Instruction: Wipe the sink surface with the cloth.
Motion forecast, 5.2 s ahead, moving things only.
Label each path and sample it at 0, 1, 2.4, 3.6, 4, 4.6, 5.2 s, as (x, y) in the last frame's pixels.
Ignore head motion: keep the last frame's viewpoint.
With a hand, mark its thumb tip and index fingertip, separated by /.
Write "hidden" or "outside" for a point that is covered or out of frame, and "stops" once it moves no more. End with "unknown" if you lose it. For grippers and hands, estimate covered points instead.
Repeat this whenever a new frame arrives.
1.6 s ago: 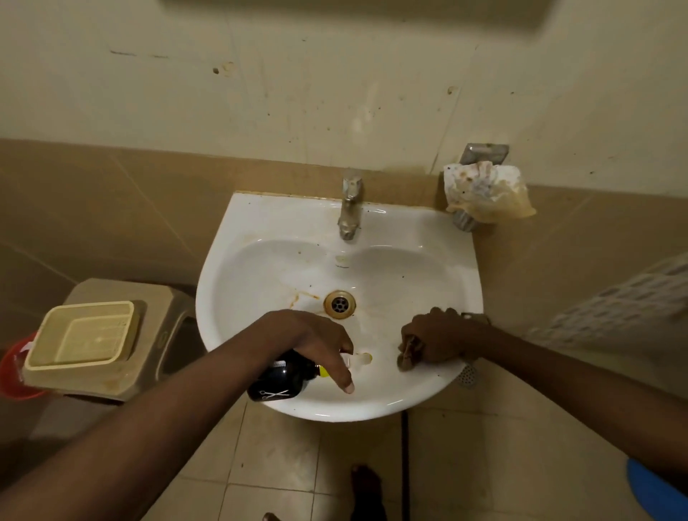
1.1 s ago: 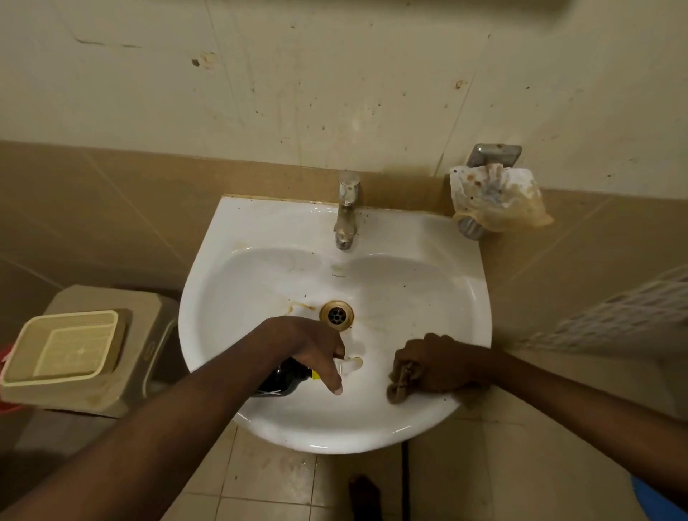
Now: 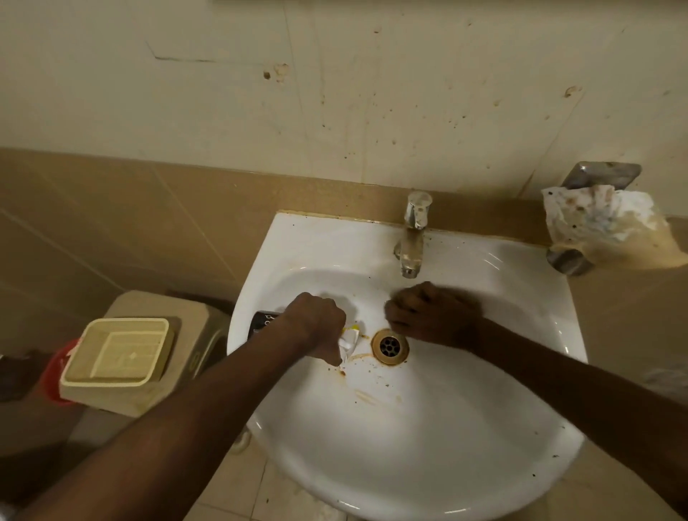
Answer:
black spray bottle with white trigger head: (282, 329) (228, 367) (285, 331) (335, 336) (301, 340) (225, 338) (322, 348)
brown cloth: (432, 306) (324, 333) (423, 313) (481, 299) (470, 345) (310, 312) (437, 339)
left hand: (336, 349)/(324, 332) (289, 366)/(271, 351) (342, 333)/(333, 316) (396, 355)/(384, 341) (358, 375)/(350, 354) (295, 328)/(288, 317) (382, 373)/(377, 348)
right hand: (409, 303)/(399, 305) (307, 344)/(300, 327) (384, 309)/(382, 314) (529, 338)/(479, 302) (496, 371)/(466, 336) (309, 297)/(331, 289) (428, 383)/(430, 337)

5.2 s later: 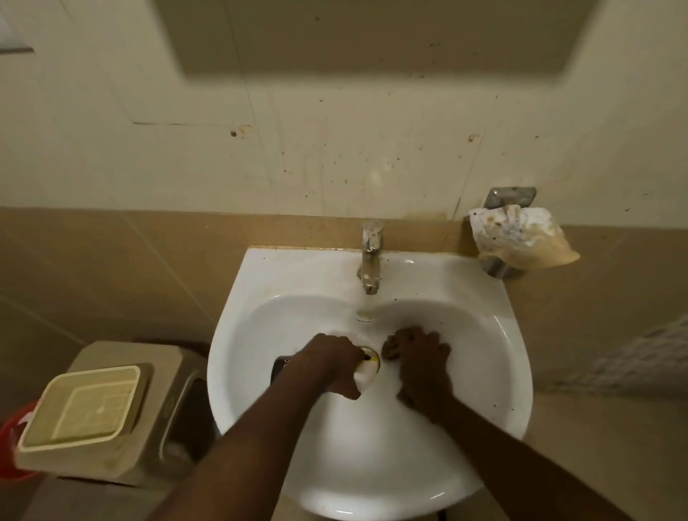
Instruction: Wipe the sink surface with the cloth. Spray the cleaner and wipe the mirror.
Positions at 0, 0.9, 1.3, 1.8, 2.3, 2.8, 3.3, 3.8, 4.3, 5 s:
black spray bottle with white trigger head: (301, 368) (309, 374) (321, 368) (346, 376) (331, 390) (308, 389) (245, 361) (48, 129) hidden hidden
brown cloth: (406, 349) (402, 306) (400, 307) (436, 335) (451, 405) (418, 442) (342, 361) (273, 23) hidden hidden
left hand: (358, 385)/(352, 363) (346, 351)/(330, 332) (362, 356)/(349, 332) (388, 354)/(372, 350) (386, 414)/(388, 390) (371, 402)/(375, 361) (306, 310)/(280, 273) unknown
right hand: (403, 392)/(400, 349) (401, 273)/(401, 259) (398, 307)/(394, 289) (427, 338)/(420, 333) (433, 377)/(426, 364) (392, 433)/(386, 413) (324, 301)/(323, 277) unknown

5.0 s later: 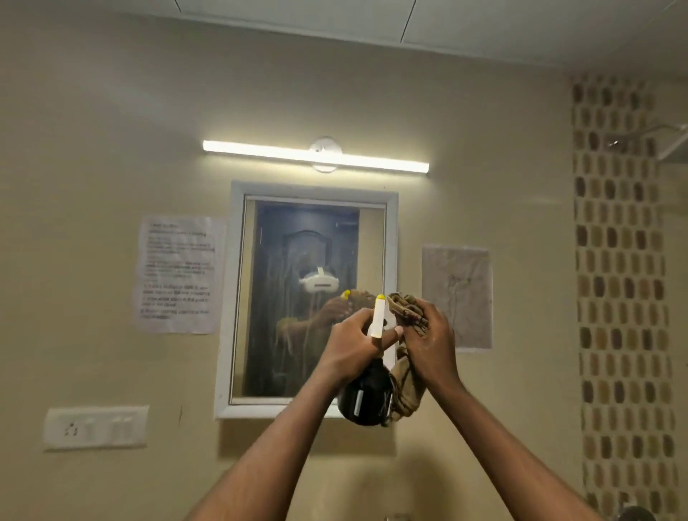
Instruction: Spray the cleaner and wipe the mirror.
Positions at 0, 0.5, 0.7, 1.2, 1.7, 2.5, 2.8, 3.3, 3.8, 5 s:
black spray bottle with white trigger head: (368, 381) (395, 287) (397, 268) (394, 261) (399, 257) (389, 295) (390, 284) (383, 311) (385, 330) (391, 382)
brown cloth: (406, 360) (430, 265) (430, 251) (427, 246) (415, 226) (405, 250) (402, 228) (401, 245) (399, 275) (398, 311)
left hand: (400, 328)/(389, 326) (418, 244)/(406, 253) (415, 226)/(403, 234) (413, 222)/(405, 235) (412, 219)/(407, 230) (407, 257)/(401, 267) (405, 248)/(399, 256) (402, 276)/(393, 284) (404, 291)/(396, 294) (407, 342)/(398, 347)
right hand: (402, 321)/(404, 301) (422, 235)/(427, 219) (422, 221)/(427, 207) (419, 214)/(424, 201) (406, 199)/(406, 183) (398, 233)/(394, 218) (394, 202)/(393, 189) (395, 223)/(393, 208) (397, 260)/(392, 247) (397, 295)/(393, 283)

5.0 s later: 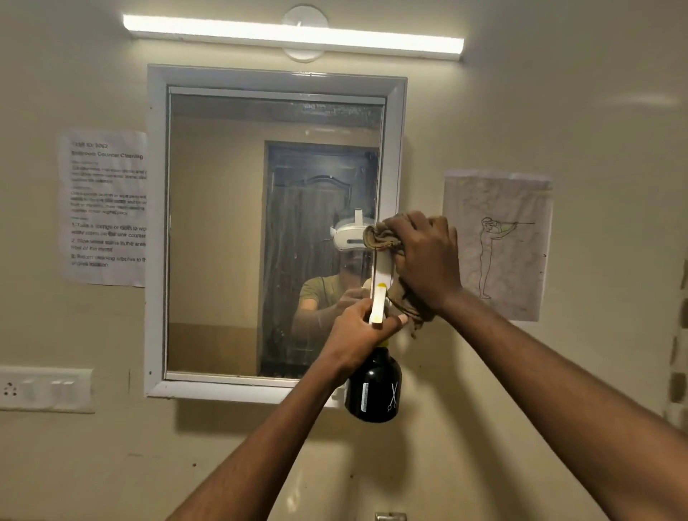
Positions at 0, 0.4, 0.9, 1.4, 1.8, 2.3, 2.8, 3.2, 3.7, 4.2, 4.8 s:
black spray bottle with white trigger head: (375, 374) (370, 398) (370, 436) (354, 499) (354, 510) (347, 502) (332, 500) (302, 504) (271, 507) (239, 502) (204, 511)
brown cloth: (398, 269) (397, 298) (396, 313) (392, 355) (389, 386) (390, 388) (390, 399) (369, 404) (351, 400) (307, 396) (271, 397)
left hand: (404, 316)/(393, 322) (401, 340)/(390, 342) (404, 377)/(386, 380) (391, 440)/(374, 443) (389, 449)/(373, 448) (383, 447)/(369, 442) (368, 440)/(353, 439) (343, 445)/(330, 447) (308, 444)/(297, 444) (278, 437)/(266, 442) (245, 441)/(235, 445)
right hand: (398, 244)/(391, 225) (395, 272)/(388, 256) (392, 288)/(388, 270) (393, 338)/(385, 321) (392, 367)/(382, 352) (392, 383)/(381, 364) (397, 395)/(382, 377) (380, 399)/(363, 394) (344, 399)/(340, 398) (316, 395)/(299, 389) (284, 400)/(266, 391)

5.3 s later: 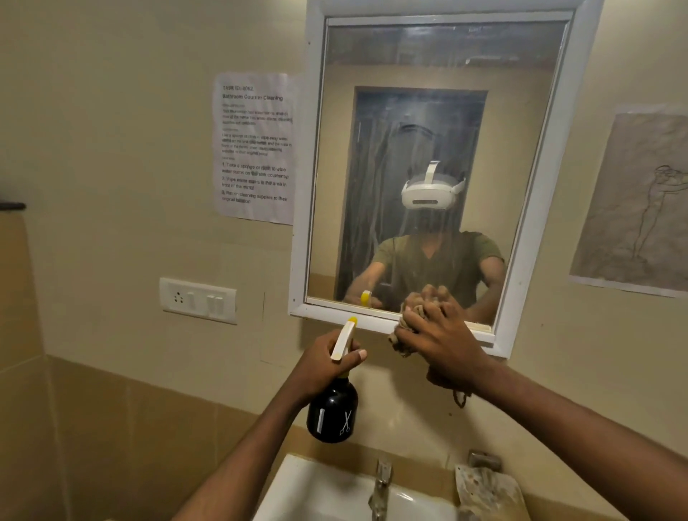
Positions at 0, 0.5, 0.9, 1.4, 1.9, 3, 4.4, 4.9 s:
black spray bottle with white trigger head: (334, 400) (286, 387) (250, 379) (235, 353) (236, 315) (244, 228) (245, 144) (261, 152)
brown cloth: (414, 336) (373, 332) (343, 329) (309, 325) (298, 308) (301, 203) (303, 118) (308, 194)
left hand: (364, 351)/(354, 353) (322, 351)/(314, 354) (287, 344)/(282, 347) (274, 317)/(272, 316) (279, 280)/(283, 283) (276, 179)/(284, 192) (262, 74)/(273, 95) (289, 87)/(290, 104)
right hand: (418, 337)/(402, 323) (393, 349)/(366, 322) (361, 343)/(331, 320) (318, 348)/(297, 314) (293, 282)/(292, 271) (304, 175)/(306, 163) (307, 89)/(304, 79) (299, 150)/(302, 133)

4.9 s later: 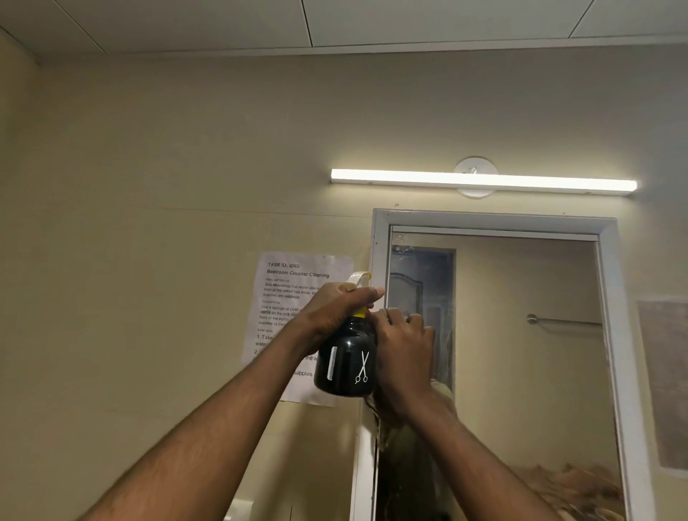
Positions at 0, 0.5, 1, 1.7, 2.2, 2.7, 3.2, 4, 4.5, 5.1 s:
black spray bottle with white trigger head: (347, 350) (344, 304) (321, 305) (324, 358) (334, 334) (345, 301) (351, 258) (401, 263) (408, 267) (388, 281)
brown cloth: (382, 387) (378, 357) (376, 266) (354, 476) (374, 328) (382, 334) (385, 285) (431, 269) (464, 250) (442, 255)
left hand: (385, 291)/(376, 302) (383, 252)/(375, 263) (357, 253)/(352, 263) (362, 304)/(357, 312) (372, 279)/(371, 284) (379, 245)/(377, 257) (385, 202)/(381, 221) (432, 212)/(431, 227) (439, 213)/(423, 224) (426, 228)/(414, 237)
right hand: (368, 337)/(372, 320) (369, 307)/(373, 291) (378, 234)/(377, 220) (366, 510)/(346, 454) (367, 269)/(366, 258) (369, 272)/(367, 254) (375, 228)/(373, 212) (427, 223)/(428, 208) (467, 223)/(469, 202) (446, 220)/(446, 205)

